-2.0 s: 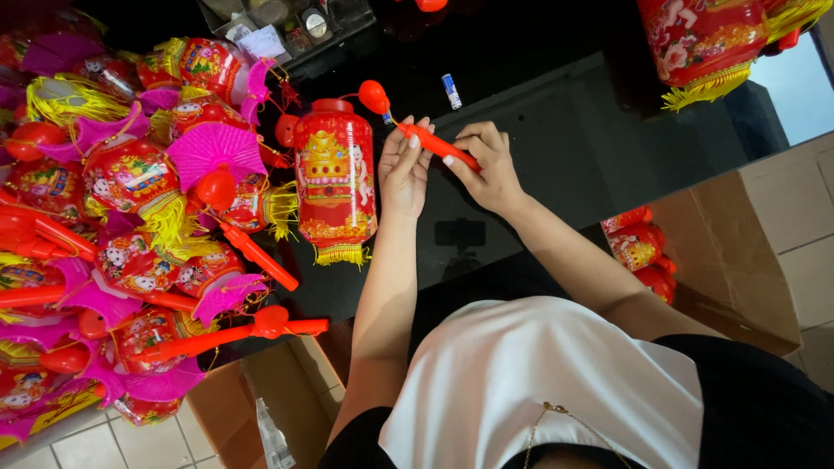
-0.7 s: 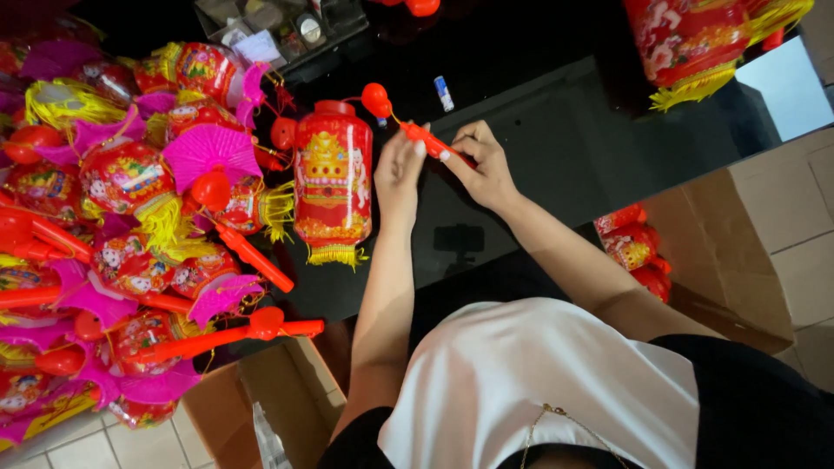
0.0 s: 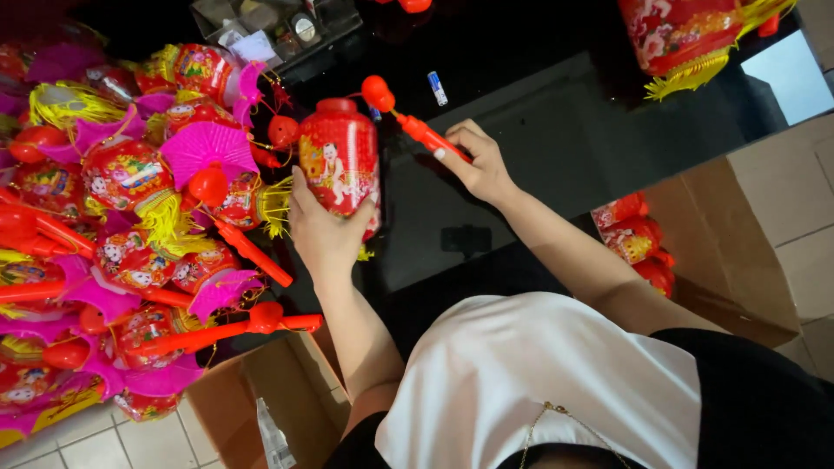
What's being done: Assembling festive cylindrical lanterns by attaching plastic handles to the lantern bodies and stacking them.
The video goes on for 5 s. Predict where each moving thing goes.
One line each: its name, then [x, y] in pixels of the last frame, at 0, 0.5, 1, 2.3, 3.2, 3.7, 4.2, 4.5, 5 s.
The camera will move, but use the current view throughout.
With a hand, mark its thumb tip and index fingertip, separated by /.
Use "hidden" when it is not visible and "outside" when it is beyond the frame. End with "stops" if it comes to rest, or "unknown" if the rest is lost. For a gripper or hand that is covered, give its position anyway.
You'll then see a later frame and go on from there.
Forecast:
red cylindrical lantern with yellow tassel: [339, 167] [466, 176] [692, 230] [660, 271] [667, 265] [674, 258] stops
red plastic lantern handle: [433, 141] hidden hidden hidden hidden hidden [697, 299] stops
red cylindrical lantern with yellow tassel: [678, 29] [678, 29] [678, 29] [678, 29] hidden hidden [541, 90] [501, 103] [424, 67]
red plastic lantern handle: hidden hidden hidden hidden hidden hidden hidden [427, 126] [384, 115]
left hand: [369, 204]/[292, 170] [457, 239]/[417, 164] [571, 245]/[562, 159] [502, 79]/[463, 44] [506, 98]/[479, 59] [505, 119]/[481, 82] [494, 124]/[464, 84] [460, 118]/[435, 84] [373, 96]/[383, 61]
right hand: [436, 151]/[441, 154] [496, 186]/[482, 154] [721, 253]/[710, 207] [678, 261]/[709, 284] unknown

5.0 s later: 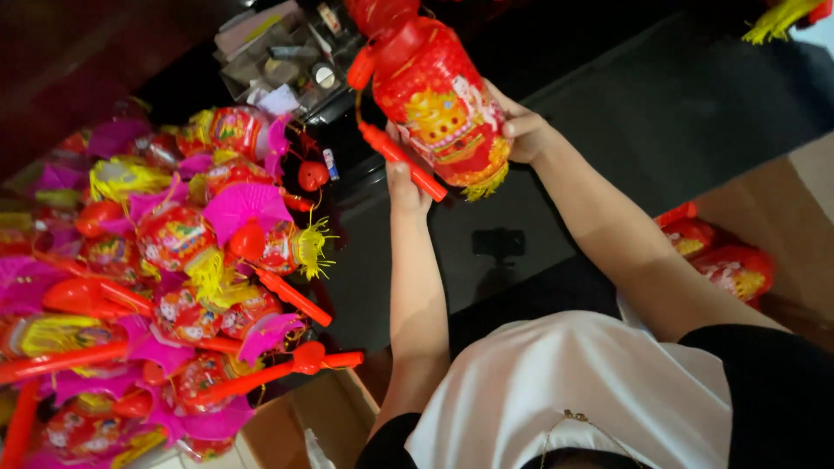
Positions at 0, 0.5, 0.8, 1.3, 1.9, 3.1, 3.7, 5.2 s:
red cylindrical lantern with yellow tassel: [439, 104] [433, 129] [431, 152] [435, 171] [399, 149] [406, 175] [380, 198] [339, 223]
red plastic lantern handle: [403, 162] [390, 162] [383, 172] [385, 176] [355, 177] [456, 166] [413, 187] [454, 150]
left hand: [391, 145]/[398, 108] [425, 174]/[407, 125] [422, 200]/[411, 141] [416, 205]/[413, 139] [368, 147]/[365, 110] [459, 166]/[453, 140] [443, 227]/[403, 198] [414, 154]/[420, 138]
right hand: [499, 135]/[458, 79] [475, 146]/[447, 93] [443, 183]/[431, 99] [423, 175]/[422, 116] [437, 243]/[429, 190] [465, 187]/[457, 153] [441, 205]/[420, 176] [482, 154]/[482, 149]

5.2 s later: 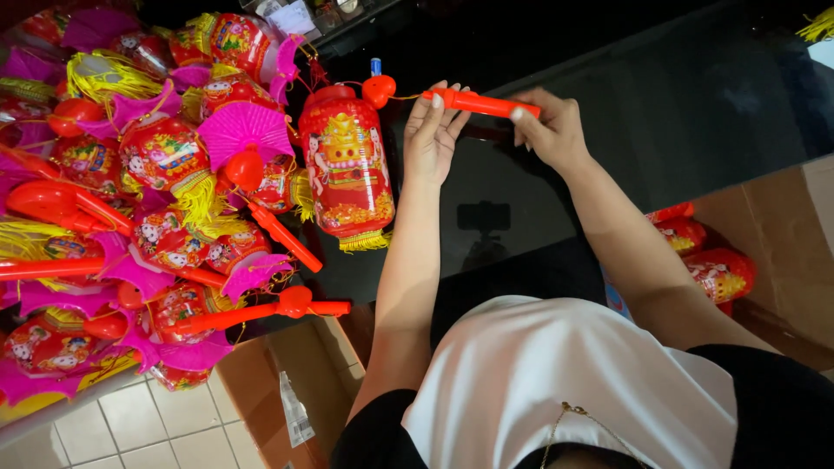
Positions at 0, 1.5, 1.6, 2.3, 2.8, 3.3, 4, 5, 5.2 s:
red plastic lantern handle: [480, 104] [479, 97] [461, 115] [439, 168] [440, 147] [449, 117] stops
blue and white battery: [341, 103] [341, 103] [341, 103] [341, 103] [399, 62] [466, 44] [470, 62] [457, 66] hidden
left hand: [436, 101]/[444, 85] [437, 103]/[441, 102] [433, 109]/[436, 108] [428, 161]/[428, 165] [426, 130]/[426, 137] [442, 88]/[439, 98] [447, 94]/[443, 102] [448, 97]/[444, 104] [441, 92]/[439, 101]
right hand: [510, 112]/[509, 108] [490, 112]/[494, 94] [466, 127]/[465, 110] [353, 119]/[324, 94] [407, 66]/[404, 61] [464, 45]/[456, 40] [447, 72]/[457, 67] [456, 63]/[458, 49] [447, 73]/[444, 77]

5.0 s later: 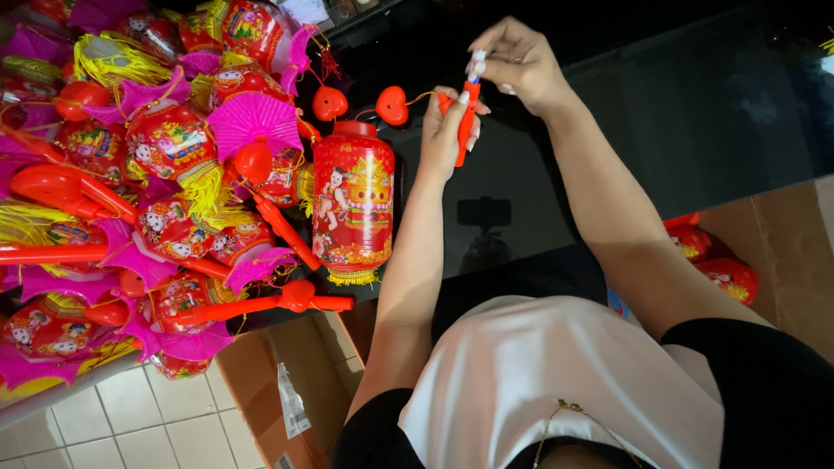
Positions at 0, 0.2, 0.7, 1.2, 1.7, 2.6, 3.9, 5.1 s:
red plastic lantern handle: [465, 124] [460, 123] [457, 121] [460, 122] [447, 120] [449, 119] [453, 127] [444, 131]
blue and white battery: hidden hidden [513, 61] [480, 25] [411, 74] [481, 59] [470, 59] [456, 72]
left hand: [464, 99]/[459, 105] [457, 93]/[454, 102] [450, 90]/[449, 101] [453, 90]/[452, 101] [435, 91]/[436, 101] [444, 89]/[440, 101] [451, 95]/[448, 102] [439, 94]/[435, 105]
right hand: [473, 64]/[477, 50] [464, 74]/[460, 78] [511, 14]/[500, 22] [491, 34]/[483, 23] [425, 78]/[417, 27] [480, 30]/[471, 33] [473, 38]/[473, 20] [456, 56]/[457, 40]

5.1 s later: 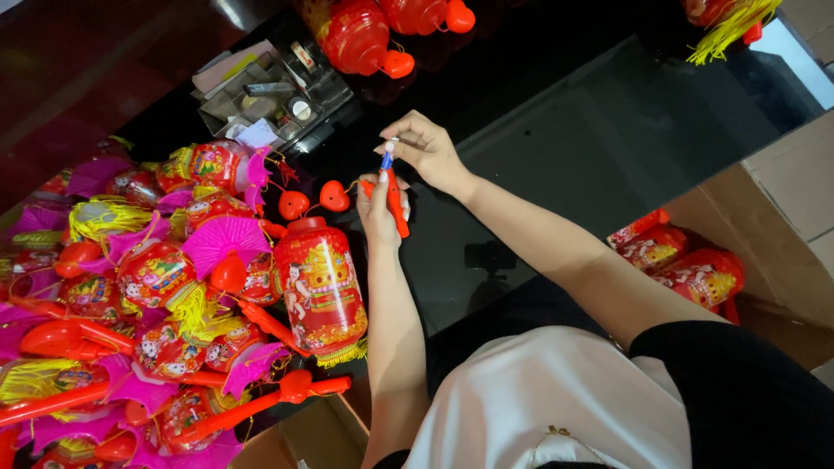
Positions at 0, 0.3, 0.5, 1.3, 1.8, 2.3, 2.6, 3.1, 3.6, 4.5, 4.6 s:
red plastic lantern handle: [395, 203] [399, 203] [395, 204] [394, 206] [393, 206] [377, 188] [392, 171] [392, 183] [396, 174] [401, 183] [403, 184]
blue and white battery: [387, 156] [391, 157] [386, 157] [377, 167] [378, 170] [356, 161] [377, 151] hidden hidden hidden hidden
left hand: [382, 175]/[382, 184] [387, 174]/[386, 185] [382, 177]/[383, 185] [387, 175]/[384, 185] [385, 176]/[381, 187] [348, 173]/[367, 173] [369, 161]/[372, 161] [362, 167]/[360, 153] [380, 166]/[368, 159] [377, 172]/[372, 162] [374, 174]/[371, 161]
right hand: [384, 144]/[382, 132] [383, 146]/[382, 136] [383, 148]/[383, 135] [381, 158]/[382, 145] [375, 169]/[374, 165] [381, 199]/[369, 156] [403, 189]/[401, 143] [394, 193]/[382, 176] [399, 182]/[389, 170] [402, 178]/[398, 172] [404, 176]/[399, 175]

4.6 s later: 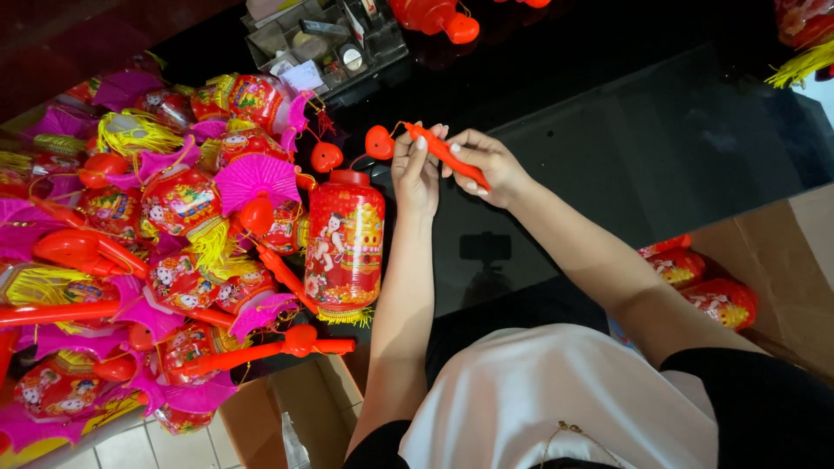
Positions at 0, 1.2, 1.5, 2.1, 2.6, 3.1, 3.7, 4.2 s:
right hand: [453, 149]/[447, 147] [453, 144]/[446, 152] [451, 152]/[448, 153] [448, 157]/[448, 159] [446, 161]/[444, 163] [446, 162]/[445, 150] [457, 143]/[447, 160] [457, 144]/[453, 170]

